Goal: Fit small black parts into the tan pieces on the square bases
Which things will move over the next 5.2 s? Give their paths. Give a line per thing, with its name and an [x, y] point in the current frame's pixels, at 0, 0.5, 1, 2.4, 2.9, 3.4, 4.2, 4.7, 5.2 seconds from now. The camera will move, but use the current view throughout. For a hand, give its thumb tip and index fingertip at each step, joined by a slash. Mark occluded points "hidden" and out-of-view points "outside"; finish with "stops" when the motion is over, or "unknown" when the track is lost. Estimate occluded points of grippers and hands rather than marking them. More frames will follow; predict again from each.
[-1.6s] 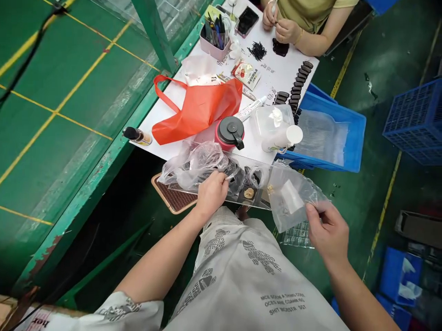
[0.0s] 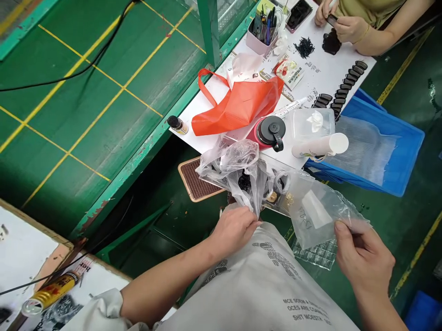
clear plastic bag with small gold parts: [319, 211] [298, 198] [298, 198] [314, 191] [235, 251] outside outside outside outside
clear plastic bag of black parts: [238, 154] [238, 154] [238, 157] [308, 282] outside outside outside outside outside
open crumpled plastic bag of black pieces: [247, 184] [244, 180] [257, 181] stops
left hand: [258, 222]/[253, 226] [242, 213]/[241, 188] [253, 171]/[256, 170] [294, 315]/[300, 299] outside outside outside outside outside
right hand: [336, 225]/[334, 224] [310, 205]/[307, 207] [318, 210]/[312, 211] [350, 200]/[338, 198] unknown

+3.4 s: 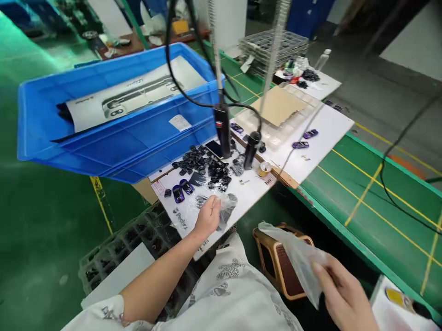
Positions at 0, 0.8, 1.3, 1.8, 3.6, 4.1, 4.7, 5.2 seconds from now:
clear plastic bag with small gold parts: [297, 257] [210, 168] [199, 165] stops
clear plastic bag of black parts: [222, 208] [191, 173] [188, 175] [195, 183] stops
left hand: [222, 200]/[218, 211] [182, 168]/[185, 172] [195, 182]/[195, 181] [191, 190]/[187, 183] [197, 263]/[199, 265] unknown
right hand: [323, 277]/[318, 274] [206, 162]/[210, 167] [224, 186]/[230, 186] [258, 208]/[265, 208] unknown

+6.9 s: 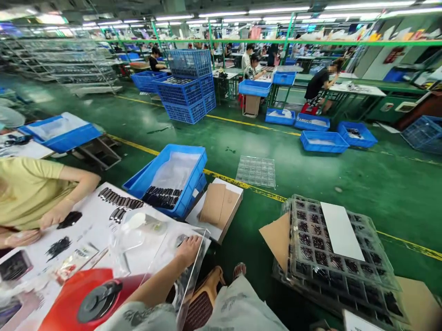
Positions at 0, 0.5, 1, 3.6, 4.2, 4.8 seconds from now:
tan piece on dark square base: hidden [190, 247] hidden outside stops

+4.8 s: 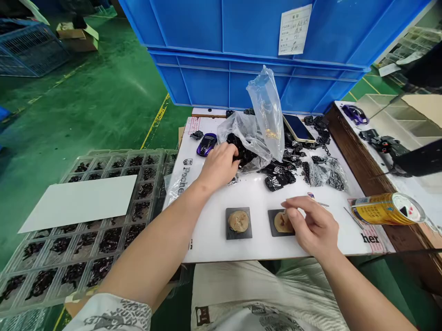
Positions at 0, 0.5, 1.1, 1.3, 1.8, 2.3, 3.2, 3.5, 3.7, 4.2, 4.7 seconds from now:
tan piece on dark square base: [239, 222] [239, 222] [239, 222] [239, 222] [239, 222] hidden hidden hidden hidden [241, 221] [260, 217]
small black plastic part: hidden hidden [292, 203] [299, 217] [308, 218] [311, 216] [291, 227] [290, 228] [290, 228] [292, 227] [277, 224]
left hand: [237, 161]/[237, 157] [237, 161]/[234, 160] [281, 212]/[285, 204] [286, 221]/[297, 222] [276, 234]/[305, 215] [281, 250]/[290, 205] [276, 248]/[271, 218] [277, 247]/[270, 218] [277, 248]/[270, 218] [236, 248]/[239, 210] [252, 228]/[264, 199]
right hand: [289, 209]/[286, 205] [307, 221]/[304, 216] [303, 216]/[303, 201] [301, 219]/[297, 217] [314, 225]/[311, 222] [316, 224]/[314, 223] [300, 235]/[295, 228] [298, 240]/[294, 234] [295, 238]/[293, 234] [296, 238]/[297, 231] [286, 226]/[278, 224]

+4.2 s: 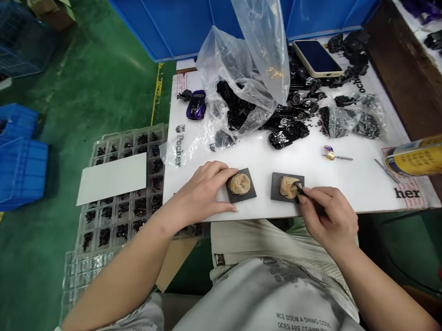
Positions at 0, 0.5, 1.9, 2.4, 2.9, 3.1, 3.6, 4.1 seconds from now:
tan piece on dark square base: [240, 185] [258, 179] [256, 176] stops
small black plastic part: [298, 187] [278, 185] [258, 178] [256, 181] [259, 184] [255, 185] [257, 182] [258, 177]
left hand: [237, 210]/[238, 174] [249, 190]/[263, 159] [253, 193]/[261, 173] [254, 188]/[260, 174] [255, 178]/[251, 185] [254, 173]/[248, 186] [256, 172]/[250, 181] [253, 170]/[252, 174]
right hand: [302, 198]/[303, 190] [289, 185]/[279, 184] [266, 189]/[256, 183] [266, 188]/[258, 183] [262, 191]/[258, 176] [258, 194]/[256, 181] [259, 192]/[253, 185] [256, 188]/[253, 190]

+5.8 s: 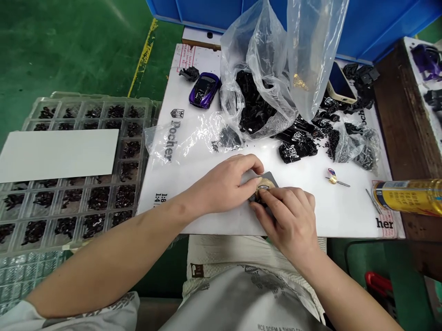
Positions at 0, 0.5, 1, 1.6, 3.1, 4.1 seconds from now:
small black plastic part: [262, 188] [263, 188] [265, 190] [266, 191] [303, 206] [308, 207]
left hand: [258, 177]/[263, 177] [257, 178]/[262, 178] [263, 179]/[261, 180] [265, 179]/[262, 180] [282, 224]/[300, 203] [281, 228]/[303, 208]
right hand: [256, 202]/[259, 192] [258, 202]/[259, 191] [261, 204]/[265, 193] [260, 202]/[258, 194] [311, 218]/[314, 208] [312, 220]/[312, 208]

